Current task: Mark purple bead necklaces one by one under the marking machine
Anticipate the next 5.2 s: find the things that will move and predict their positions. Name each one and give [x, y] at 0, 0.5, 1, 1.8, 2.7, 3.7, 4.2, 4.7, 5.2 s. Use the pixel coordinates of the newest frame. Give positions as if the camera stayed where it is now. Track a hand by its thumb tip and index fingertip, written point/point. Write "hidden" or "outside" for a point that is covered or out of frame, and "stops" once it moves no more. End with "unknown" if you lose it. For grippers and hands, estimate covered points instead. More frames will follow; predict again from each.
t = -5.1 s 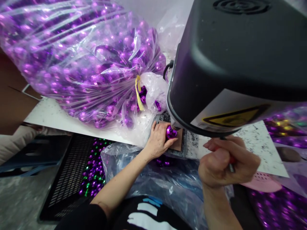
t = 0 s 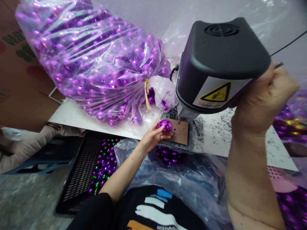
drill press lever with red grip: [278, 65] [279, 65] [280, 64] [245, 132] [226, 142] [251, 112] [272, 86] stops
shiny purple faceted ball: [166, 127] [169, 124] [177, 128] [178, 128] [178, 127] hidden hidden hidden hidden
shiny purple faceted ball: hidden hidden hidden hidden hidden hidden [151, 105] [162, 125] [172, 128]
left hand: [165, 126]/[167, 121] [173, 127]/[167, 118] [181, 132]/[177, 121] [182, 133]/[179, 122] [182, 133]/[179, 121] [165, 126]/[163, 115] [155, 109]/[153, 100] [158, 119]/[167, 122] [177, 132]/[174, 122]
right hand: [269, 54]/[244, 85] [276, 57]/[244, 84] [278, 57]/[249, 85] [224, 126]/[224, 120] [210, 131]/[211, 127] unknown

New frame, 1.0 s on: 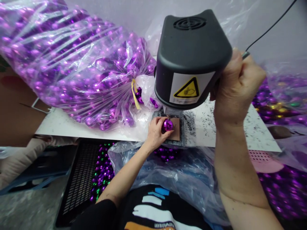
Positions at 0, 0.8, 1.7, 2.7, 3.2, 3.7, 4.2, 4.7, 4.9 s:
drill press lever with red grip: [245, 56] [224, 123] [210, 135] [226, 104] [239, 78] [242, 78] stops
shiny purple faceted ball: hidden hidden hidden hidden [141, 105] [153, 125] [163, 127] [169, 124] [169, 125]
left hand: [172, 130]/[168, 119] [173, 130]/[169, 119] [174, 130]/[170, 119] [156, 126]/[153, 115] [145, 109]/[142, 100] [148, 119]/[158, 121] [168, 129]/[164, 120] [175, 129]/[169, 120] [174, 129]/[169, 120]
right hand: [239, 49]/[224, 77] [206, 120]/[206, 114] [195, 126]/[196, 121] unknown

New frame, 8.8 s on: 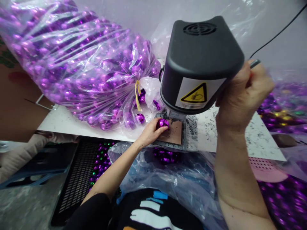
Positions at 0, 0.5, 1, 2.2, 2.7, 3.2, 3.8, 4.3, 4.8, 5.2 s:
drill press lever with red grip: [254, 64] [254, 64] [241, 120] [199, 133] hidden hidden hidden hidden [259, 63] [262, 77]
shiny purple faceted ball: [163, 124] [171, 128] [171, 128] [170, 128] [166, 132] hidden hidden hidden hidden hidden
shiny purple faceted ball: [140, 118] [140, 118] [140, 118] [140, 118] [140, 118] [137, 116] [152, 132] [156, 131] [169, 129] [171, 129]
left hand: [167, 126]/[164, 119] [176, 133]/[170, 123] [175, 133]/[170, 122] [176, 133]/[171, 122] [175, 138]/[167, 125] [148, 124]/[148, 116] [145, 128]/[158, 127] [152, 126]/[159, 126] [175, 134]/[170, 123] [176, 132]/[171, 123]
right hand: [245, 59]/[231, 86] [245, 59]/[233, 86] [225, 112]/[218, 107] [201, 134]/[200, 123] unknown

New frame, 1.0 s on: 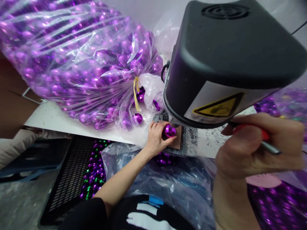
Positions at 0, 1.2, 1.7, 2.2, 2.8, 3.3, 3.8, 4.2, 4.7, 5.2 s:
drill press lever with red grip: [263, 137] [203, 142] hidden hidden hidden hidden [296, 65] [301, 86] [236, 153] [217, 148]
shiny purple faceted ball: [170, 131] [169, 132] [165, 136] hidden hidden hidden hidden hidden hidden hidden
shiny purple faceted ball: [138, 118] [138, 118] [138, 118] [134, 117] [149, 135] [154, 134] [168, 133] stops
left hand: [174, 136]/[169, 125] [175, 136]/[170, 125] [174, 142]/[167, 128] [145, 126]/[146, 117] [142, 131]/[156, 129] [150, 129]/[157, 129] [174, 138]/[170, 126] [175, 135]/[171, 126] stops
right hand: [242, 125]/[231, 117] [205, 144]/[205, 132] unknown

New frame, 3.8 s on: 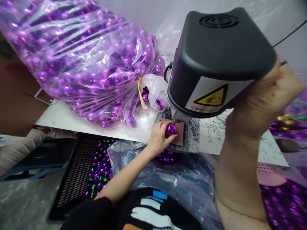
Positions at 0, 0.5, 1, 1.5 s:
drill press lever with red grip: [283, 63] [286, 79] [234, 142] [217, 140]
right hand: [269, 52]/[234, 80] [266, 67]/[238, 90] [216, 133]/[215, 129] [212, 137]/[207, 132]

